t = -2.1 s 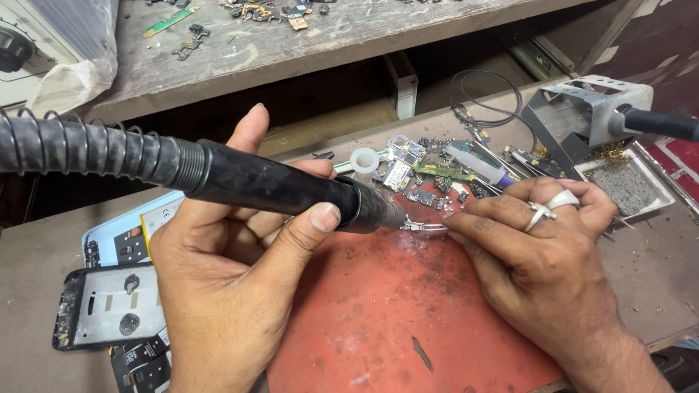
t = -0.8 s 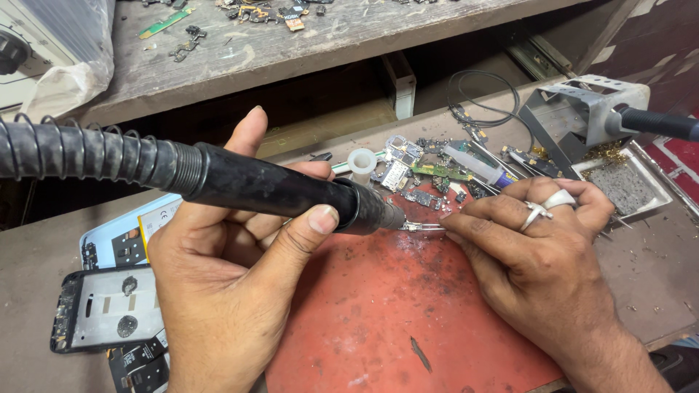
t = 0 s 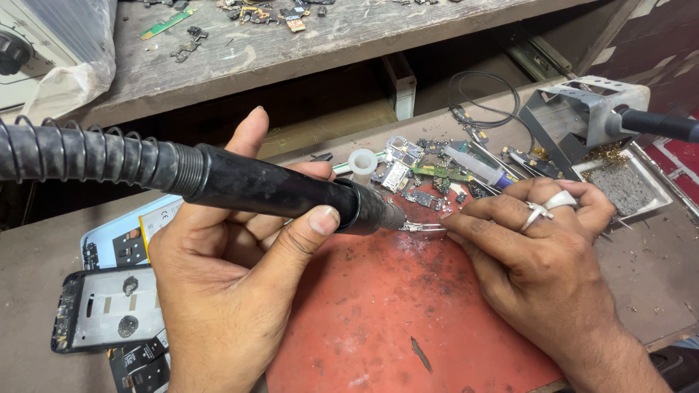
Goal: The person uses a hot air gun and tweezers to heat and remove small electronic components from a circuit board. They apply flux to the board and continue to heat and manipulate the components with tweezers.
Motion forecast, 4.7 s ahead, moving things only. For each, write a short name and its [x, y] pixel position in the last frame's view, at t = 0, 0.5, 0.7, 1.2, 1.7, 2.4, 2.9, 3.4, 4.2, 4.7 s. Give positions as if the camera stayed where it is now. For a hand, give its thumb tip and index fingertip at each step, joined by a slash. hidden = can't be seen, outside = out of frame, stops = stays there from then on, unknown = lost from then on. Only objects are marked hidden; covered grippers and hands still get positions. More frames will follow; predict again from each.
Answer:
black hot air gun: [277, 190] [278, 191] [281, 192] [293, 194] [314, 198] [317, 200] [313, 197] [312, 200] [286, 186] [294, 189]
metal tweezers: [434, 227] [439, 225] [440, 224] [444, 219] [449, 215] [448, 214] [448, 213] [447, 214] [439, 222] [438, 221]
left hand: [324, 214]/[262, 120] [324, 214]/[259, 122] [326, 214]/[265, 121] [340, 220]/[279, 126] [363, 226]/[297, 125] [369, 227]/[296, 126] [364, 225]/[295, 128] [364, 227]/[285, 125] [335, 213]/[255, 111] [342, 216]/[259, 118]
right hand: [454, 237]/[452, 228] [459, 234]/[456, 219] [459, 233]/[454, 220] [464, 227]/[462, 217] [469, 225]/[465, 211] [468, 225]/[464, 208] [467, 223]/[466, 209] [467, 223]/[466, 209] [459, 230]/[457, 217] [461, 232]/[458, 218]

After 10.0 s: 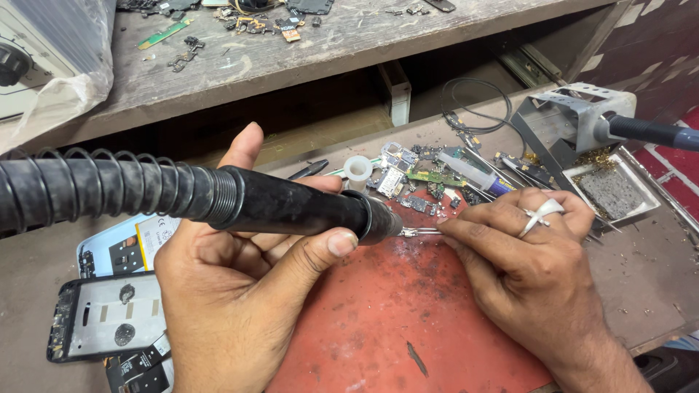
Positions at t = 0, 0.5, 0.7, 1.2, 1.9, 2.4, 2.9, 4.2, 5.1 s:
black hot air gun: [291, 207] [291, 206] [294, 206] [291, 202] [288, 206] [316, 214] [313, 217] [293, 211] [297, 211]
metal tweezers: [428, 231] [428, 232] [427, 231] [426, 232] [434, 225] [448, 209] [448, 211] [427, 227] [424, 227]
left hand: [339, 231]/[252, 131] [342, 231]/[253, 128] [340, 233]/[253, 130] [339, 232]/[252, 131] [339, 228]/[246, 128] [360, 243]/[262, 133] [359, 244]/[259, 128] [341, 232]/[229, 122] [344, 234]/[231, 124]
right hand: [452, 241]/[449, 230] [452, 244]/[448, 230] [452, 242]/[446, 229] [449, 243]/[443, 230] [456, 237]/[452, 224] [468, 221]/[466, 209] [466, 224]/[462, 212] [452, 239]/[446, 226] [446, 241]/[442, 228]

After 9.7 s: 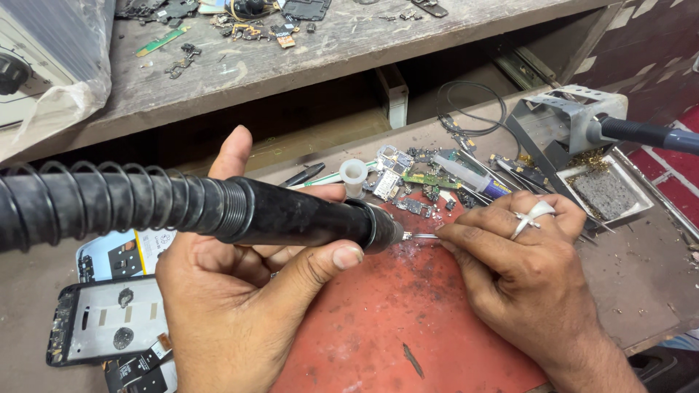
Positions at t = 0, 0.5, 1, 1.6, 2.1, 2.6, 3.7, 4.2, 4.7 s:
metal tweezers: [428, 236] [428, 234] [423, 235] [424, 237] [428, 230] [426, 235] [426, 238] [450, 220] [440, 231]
tiny silver connector: hidden hidden hidden hidden [405, 238] [402, 242] [402, 242] [437, 217] [423, 230]
left hand: [346, 244]/[238, 133] [342, 245]/[235, 134] [347, 245]/[235, 129] [345, 244]/[232, 132] [343, 243]/[231, 130] [343, 241]/[227, 128] [343, 241]/[227, 129] [340, 241]/[224, 130] [337, 238]/[220, 131]
right hand: [452, 246]/[444, 237] [449, 242]/[445, 233] [448, 248]/[440, 239] [447, 248]/[441, 239] [447, 244]/[443, 226] [447, 246]/[442, 235] [443, 247]/[441, 236] [470, 232]/[470, 220] [468, 245]/[463, 240]

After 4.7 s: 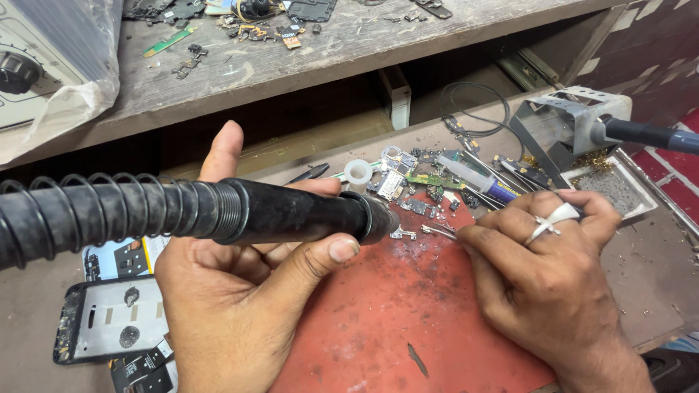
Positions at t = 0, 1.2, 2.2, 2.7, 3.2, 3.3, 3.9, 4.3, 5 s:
metal tweezers: [443, 230] [464, 230] [447, 221] [465, 227] [451, 240] [448, 235] [428, 248] [446, 240] [478, 224]
left hand: [341, 236]/[225, 129] [339, 233]/[220, 124] [340, 236]/[215, 123] [334, 233]/[207, 123] [335, 235]/[209, 122] [335, 235]/[210, 122] [331, 233]/[203, 120] [332, 232]/[204, 119] [335, 234]/[209, 119]
right hand: [471, 244]/[466, 239] [466, 237]/[463, 211] [458, 234]/[448, 219] [492, 236]/[460, 213] [463, 245]/[433, 233] [463, 242]/[442, 230] [447, 260]/[441, 237] [467, 233]/[438, 206] [485, 226]/[463, 204]

